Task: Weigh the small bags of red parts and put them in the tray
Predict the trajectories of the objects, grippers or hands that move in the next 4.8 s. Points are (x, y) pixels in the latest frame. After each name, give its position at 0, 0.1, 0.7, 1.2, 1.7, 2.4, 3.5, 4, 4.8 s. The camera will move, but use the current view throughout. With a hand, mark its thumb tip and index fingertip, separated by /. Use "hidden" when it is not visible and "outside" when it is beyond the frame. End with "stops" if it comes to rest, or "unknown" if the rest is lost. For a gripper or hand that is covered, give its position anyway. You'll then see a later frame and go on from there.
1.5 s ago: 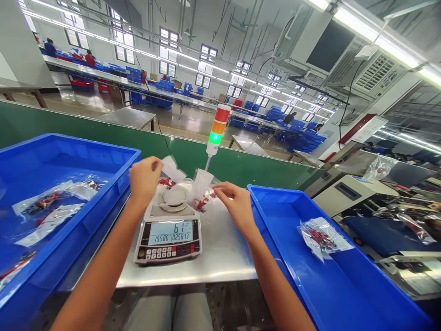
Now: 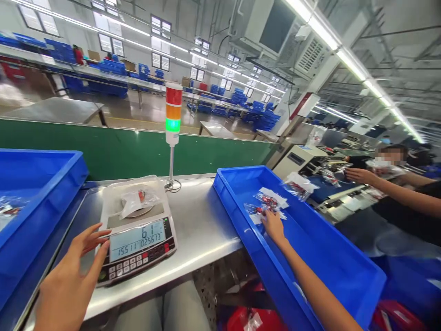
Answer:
small bag of red parts: (260, 212) (260, 212) (261, 213) (235, 211) (193, 242) (200, 199) (134, 201) (134, 201) (140, 197)
small bag of red parts: hidden hidden hidden hidden hidden hidden hidden (258, 215) (264, 203)
right hand: (265, 219)/(262, 214) (265, 219)/(264, 218) (264, 217)/(261, 218) (258, 200)/(257, 206) (209, 214)/(212, 220) (200, 185)/(200, 191) (256, 212)/(258, 207) (267, 218)/(262, 214) (261, 206)/(263, 198)

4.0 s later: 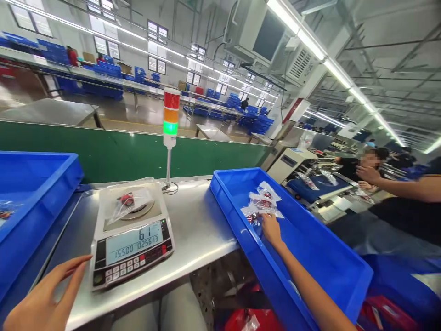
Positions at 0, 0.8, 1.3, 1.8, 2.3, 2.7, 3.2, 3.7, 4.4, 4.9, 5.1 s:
small bag of red parts: (131, 203) (138, 200) outside outside hidden hidden hidden hidden hidden hidden hidden
small bag of red parts: (254, 216) (259, 204) (131, 196) (132, 205) (132, 205) (135, 202) (14, 193) outside hidden hidden hidden
small bag of red parts: hidden hidden hidden hidden (255, 203) (243, 184) (133, 195) (127, 209) (127, 209) (112, 191) (33, 196)
small bag of red parts: hidden hidden hidden hidden hidden hidden hidden hidden (264, 203) (174, 180) (129, 200)
right hand: (263, 219)/(258, 215) (256, 207)/(258, 199) (145, 198)/(131, 192) (242, 191)/(245, 184) (256, 208)/(254, 206) (255, 183)/(250, 184) (145, 187)/(138, 188) (242, 192)/(244, 189) (266, 205)/(267, 195) (179, 185)/(173, 177) (147, 195)/(132, 190)

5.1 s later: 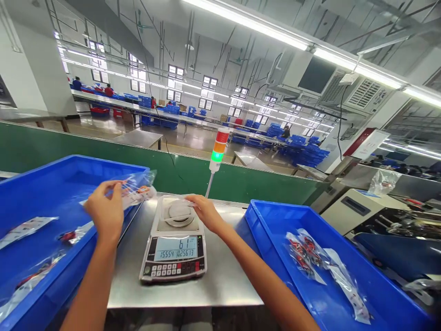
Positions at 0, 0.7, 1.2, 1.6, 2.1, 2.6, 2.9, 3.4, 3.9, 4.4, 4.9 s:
small bag of red parts: (131, 191) (68, 237) stops
small bag of red parts: (182, 208) (179, 214) (179, 214) (181, 215) (163, 191) (169, 210) (192, 224) (192, 223) (192, 223) (193, 224) (203, 225)
small bag of red parts: hidden hidden (292, 247) (311, 250) (202, 206) hidden hidden hidden hidden hidden (173, 213)
left hand: (120, 183)/(123, 182) (154, 243)/(155, 239) (157, 234)/(159, 230) (180, 225)/(181, 211) (150, 186)/(154, 186) (156, 205)/(154, 206) (172, 218)/(172, 221) (170, 218)/(171, 222) (181, 230)/(179, 217) (209, 240)/(208, 235) (210, 249)/(209, 246)
right hand: (194, 207)/(184, 200) (294, 246)/(306, 243) (291, 254)/(293, 246) (311, 250)/(312, 252) (209, 205)/(207, 204) (189, 209)/(184, 214) (208, 219)/(206, 226) (208, 216)/(205, 218) (210, 216)/(207, 216) (210, 218)/(206, 218) (216, 219)/(214, 220)

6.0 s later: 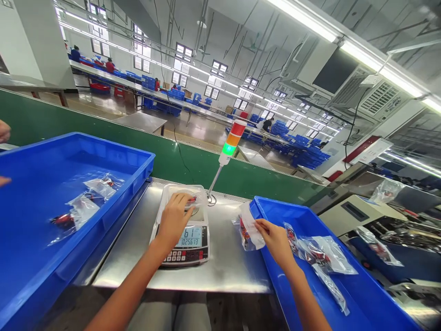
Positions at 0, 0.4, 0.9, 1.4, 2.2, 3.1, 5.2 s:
small bag of red parts: (248, 229) (218, 189) (189, 201) (189, 201) (193, 199) (48, 220) hidden
small bag of red parts: (186, 200) (188, 183) hidden hidden hidden hidden hidden
small bag of red parts: hidden hidden hidden hidden (313, 245) (201, 185) hidden
left hand: (192, 206)/(193, 202) (180, 168)/(181, 171) unknown
right hand: (255, 223)/(250, 226) (228, 191)/(222, 191) (228, 212)/(222, 207) (301, 259)/(308, 251) (319, 243)/(315, 247) (216, 178)/(215, 184) (199, 210)/(192, 204)

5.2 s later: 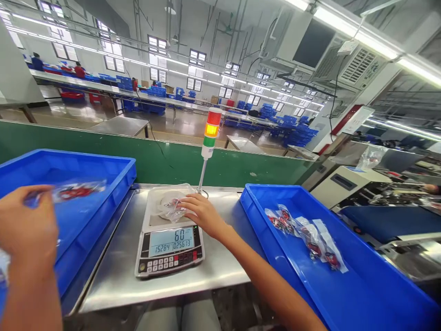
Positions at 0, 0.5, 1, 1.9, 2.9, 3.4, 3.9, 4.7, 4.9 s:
small bag of red parts: (172, 208) (174, 206) (174, 206) (174, 206) (173, 206) (116, 184) (31, 256) stops
small bag of red parts: hidden hidden hidden (238, 224) (236, 213) (171, 198) (170, 207) (173, 204) (173, 196)
small bag of red parts: hidden hidden hidden hidden (216, 226) (216, 226) (216, 226) (236, 211) (216, 203)
right hand: (183, 211)/(175, 206) (274, 221)/(283, 208) (275, 229)/(274, 225) (229, 239)/(220, 231) (239, 217)/(239, 212) (182, 201)/(178, 194) (212, 210)/(214, 203) (235, 213)/(236, 208) (217, 205)/(220, 200)

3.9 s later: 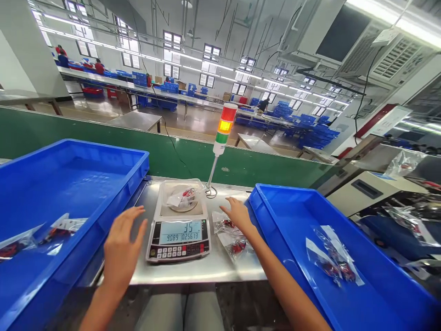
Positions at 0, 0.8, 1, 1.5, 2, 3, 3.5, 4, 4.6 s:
small bag of red parts: (183, 199) (185, 196) (185, 188) outside hidden hidden hidden hidden hidden
small bag of red parts: (224, 222) (246, 210) (228, 199) (183, 195) (187, 196) (163, 174) (38, 239) hidden hidden
small bag of red parts: (235, 246) (235, 246) (235, 246) (235, 246) (235, 246) (232, 208) (179, 182) (179, 193) (177, 197)
small bag of red parts: (242, 232) (242, 232) (242, 232) (242, 232) (242, 232) (243, 196) (197, 173) (236, 186) (211, 213)
left hand: (143, 218)/(143, 209) (191, 203)/(192, 193) (176, 179)/(179, 178) (79, 195)/(80, 190) (179, 204)/(179, 201) (150, 166)/(152, 165) (173, 182)/(167, 172) (182, 184)/(177, 172) (202, 214)/(201, 213)
right hand: (221, 207)/(223, 200) (246, 211)/(246, 206) (228, 201)/(230, 197) (196, 190)/(194, 185) (239, 259)/(230, 240) (247, 196)/(240, 196) (203, 166)/(197, 168) (245, 179)/(238, 175) (228, 200)/(221, 200)

